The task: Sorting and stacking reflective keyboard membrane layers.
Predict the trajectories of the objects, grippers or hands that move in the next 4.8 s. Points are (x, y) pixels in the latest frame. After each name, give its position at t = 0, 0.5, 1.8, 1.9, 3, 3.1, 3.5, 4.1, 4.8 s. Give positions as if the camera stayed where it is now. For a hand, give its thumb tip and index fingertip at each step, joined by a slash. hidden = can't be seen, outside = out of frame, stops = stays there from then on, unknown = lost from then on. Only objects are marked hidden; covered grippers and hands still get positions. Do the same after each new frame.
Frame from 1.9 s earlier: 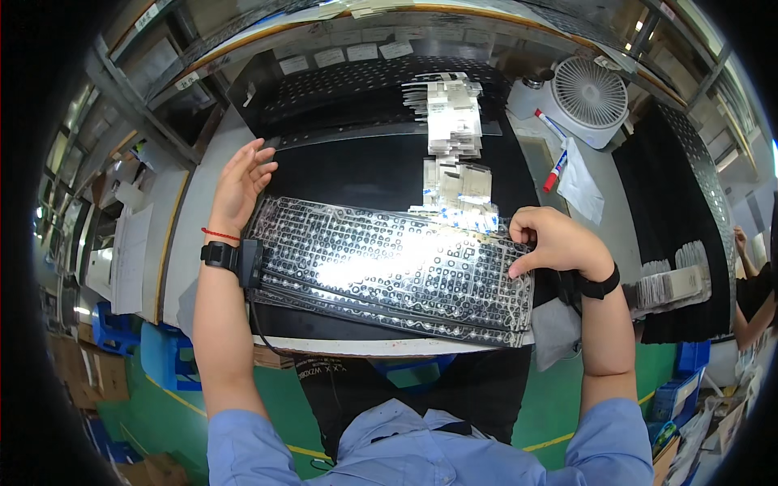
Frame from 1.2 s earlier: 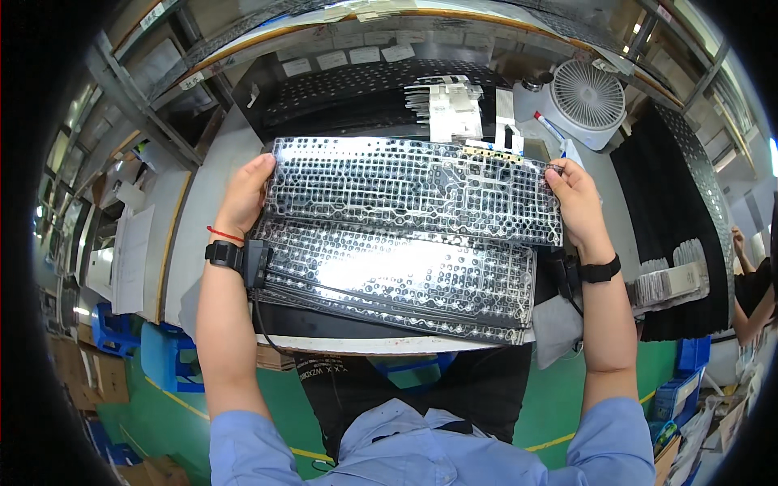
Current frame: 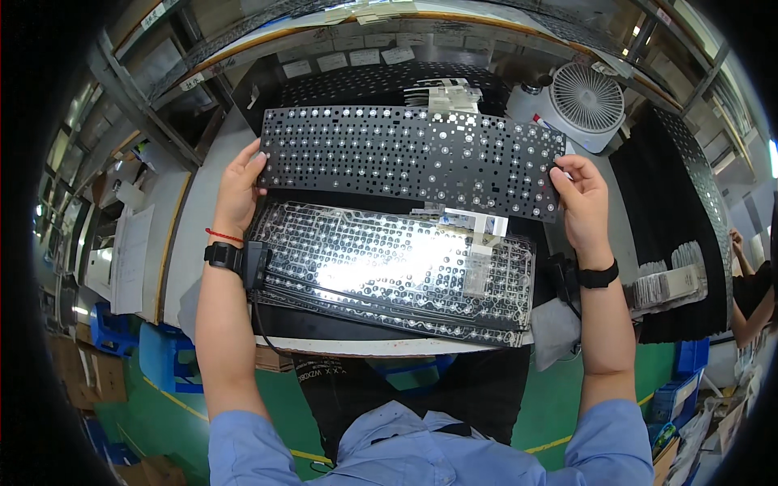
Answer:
keyboard membrane sheet: (411, 154) (395, 100) (377, 85) (377, 85) (377, 85) (377, 85) (377, 85) (377, 85) hidden
keyboard membrane sheet: (395, 261) (395, 261) (398, 259) (398, 259) (408, 184) (402, 173) (405, 152) (412, 160) (400, 102)
left hand: (261, 151)/(270, 145) (246, 151)/(253, 143) (254, 152)/(266, 144) (254, 152)/(266, 144) (267, 157)/(278, 161) (260, 154)/(272, 157) (254, 154)/(265, 157) (265, 156)/(274, 152) (239, 146)/(244, 135)
right hand: (556, 171)/(556, 161) (576, 164)/(567, 152) (517, 265)/(511, 217) (517, 265)/(510, 216) (542, 174)/(536, 165) (546, 170)/(537, 166) (562, 163)/(550, 170) (552, 174)/(555, 162) (567, 167)/(558, 156)

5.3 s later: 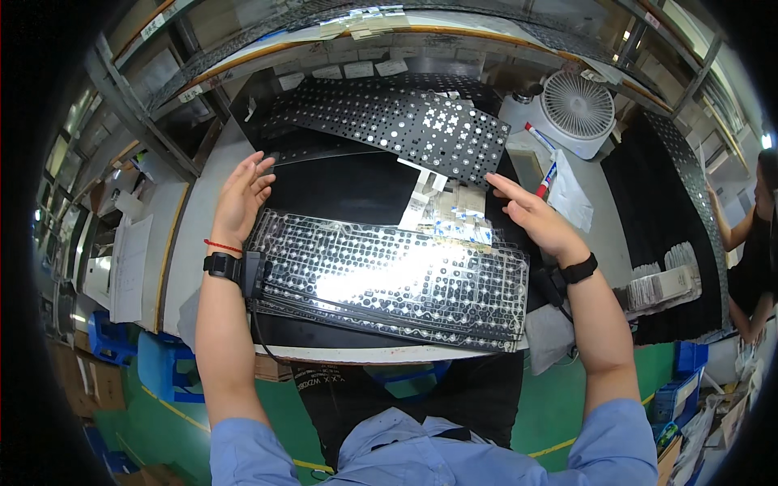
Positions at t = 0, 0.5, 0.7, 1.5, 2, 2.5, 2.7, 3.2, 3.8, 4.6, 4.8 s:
keyboard membrane sheet: (395, 120) (415, 148) (415, 156) (395, 141) (369, 98) stops
keyboard membrane sheet: (391, 272) (391, 272) (391, 272) (391, 272) (391, 272) (391, 271) (392, 270) (402, 240) (399, 230) (398, 176) (400, 171)
left hand: (250, 163)/(261, 154) (270, 174)/(280, 168) (274, 176)/(284, 171) (249, 164)/(260, 168) (247, 163)/(259, 153) (256, 167)/(270, 160) (259, 168)/(274, 162) (258, 168)/(275, 162) (270, 178)/(277, 177) (258, 167)/(270, 167) (257, 167)/(269, 167)
right hand: (507, 205)/(493, 176) (539, 176)/(533, 164) (534, 180)/(529, 169) (541, 185)/(532, 154) (506, 270)/(501, 228) (504, 263)/(505, 240) (504, 265)/(503, 241) (516, 210)/(516, 203) (519, 204)/(513, 194) (537, 177)/(528, 183) (539, 177)/(529, 184)

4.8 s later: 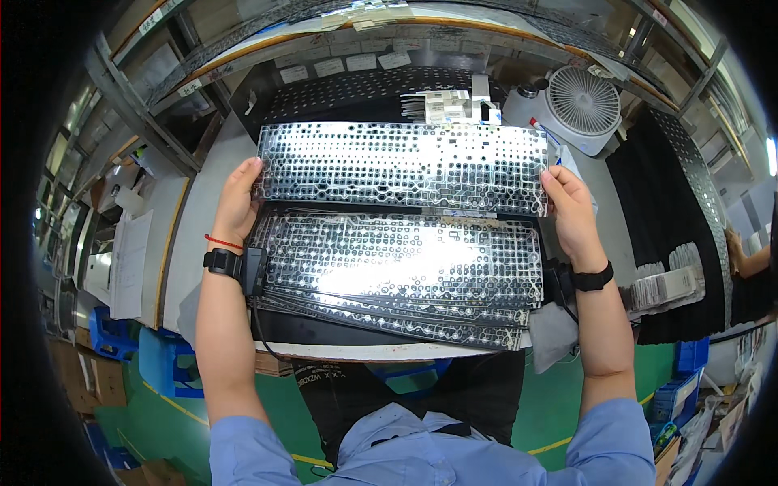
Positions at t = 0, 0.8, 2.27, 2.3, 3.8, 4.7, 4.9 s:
keyboard membrane sheet: (404, 165) (408, 180) (373, 89) stops
keyboard membrane sheet: (402, 258) (402, 258) (402, 256) (402, 257) (409, 173) (412, 154) (413, 158)
left hand: (258, 160)/(270, 160) (261, 163)/(275, 152) (248, 159)/(258, 146) (249, 159)/(259, 147) (264, 163)/(274, 167) (259, 163)/(266, 154) (263, 162)/(271, 159)
right hand: (545, 172)/(535, 180) (543, 182)/(551, 146) (509, 244)/(505, 228) (510, 242)/(506, 227) (554, 169)/(548, 175) (556, 180)/(559, 166) (557, 180)/(559, 161)

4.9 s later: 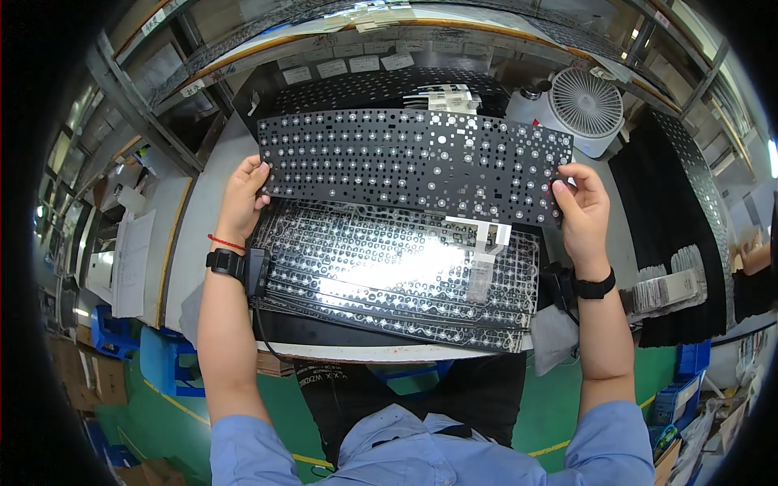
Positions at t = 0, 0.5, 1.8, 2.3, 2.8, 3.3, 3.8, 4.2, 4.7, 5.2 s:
keyboard membrane sheet: (415, 159) (375, 90) (375, 90) (375, 90) (375, 90) (375, 90) (375, 90) hidden hidden hidden
keyboard membrane sheet: (402, 258) (402, 258) (403, 161) (404, 164) (405, 161) (410, 149) (414, 172) (375, 90) stops
left hand: (265, 163)/(273, 160) (239, 156)/(247, 143) (257, 159)/(269, 159) (257, 161)/(269, 161) (254, 161)/(265, 158) (237, 158)/(254, 160) (268, 167)/(275, 163) (244, 157)/(250, 144) (251, 159)/(262, 149) (257, 162)/(268, 153)
right hand: (559, 182)/(561, 163) (536, 190)/(533, 185) (545, 178)/(536, 186) (552, 174)/(543, 182) (553, 174)/(544, 182) (571, 171)/(559, 176) (558, 176)/(559, 162) (565, 172)/(557, 163) (511, 280)/(513, 242) (513, 255)/(508, 224)

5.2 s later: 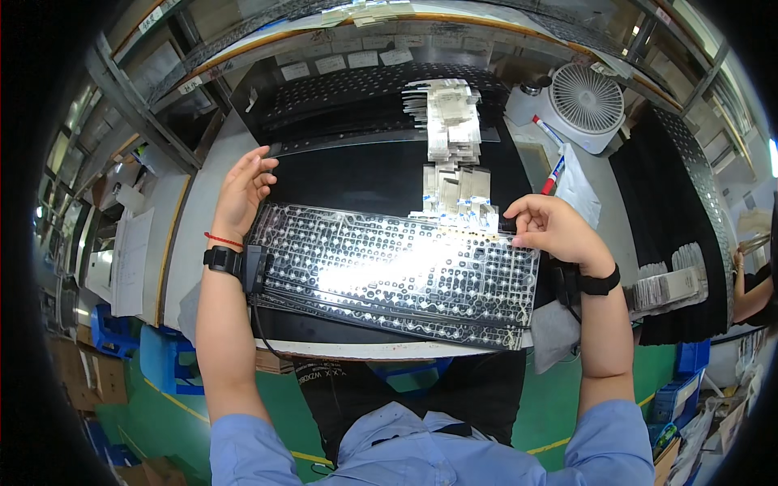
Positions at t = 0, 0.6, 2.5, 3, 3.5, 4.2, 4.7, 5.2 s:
keyboard membrane sheet: (397, 261) (404, 232) (410, 148) (414, 171) (390, 101) (374, 86) stops
keyboard membrane sheet: hidden hidden (404, 254) (404, 254) (404, 254) (404, 246) (405, 196) (406, 168)
left hand: (256, 158)/(268, 149) (272, 164)/(284, 158) (244, 159)/(252, 163) (266, 162)/(276, 161) (245, 156)/(254, 146) (253, 156)/(267, 151) (267, 162)/(277, 168) (259, 156)/(271, 159)
right hand: (514, 252)/(508, 220) (526, 206)/(521, 182) (568, 166)/(557, 170) (556, 172)/(563, 142) (571, 165)/(571, 143) (517, 213)/(518, 214) (538, 180)/(532, 184) (551, 171)/(543, 180)

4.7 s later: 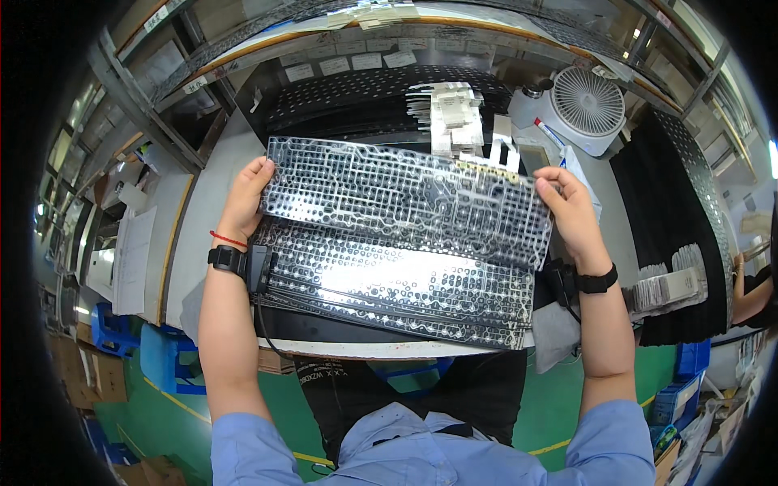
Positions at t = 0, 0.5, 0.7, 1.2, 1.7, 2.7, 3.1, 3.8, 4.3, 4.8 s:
keyboard membrane sheet: (408, 197) (410, 169) (411, 157) (417, 161) (400, 116) (379, 90) stops
keyboard membrane sheet: (396, 267) (396, 267) (396, 267) (396, 267) (396, 267) (399, 252) (406, 212) (405, 162) (413, 145) (417, 172)
left hand: (271, 162)/(281, 168) (263, 156)/(275, 159) (256, 157)/(269, 162) (265, 152)/(276, 151) (256, 158)/(265, 149) (259, 157)/(271, 147) (269, 158)/(288, 154) (261, 156)/(274, 159) (245, 152)/(258, 161) (270, 160)/(277, 158)
right hand: (540, 181)/(534, 185) (553, 172)/(545, 182) (563, 168)/(551, 175) (562, 175)/(560, 166) (568, 170)/(562, 161) (513, 241)/(519, 228) (531, 195)/(530, 197) (550, 174)/(539, 178) (567, 169)/(556, 170) (557, 174)/(563, 144)

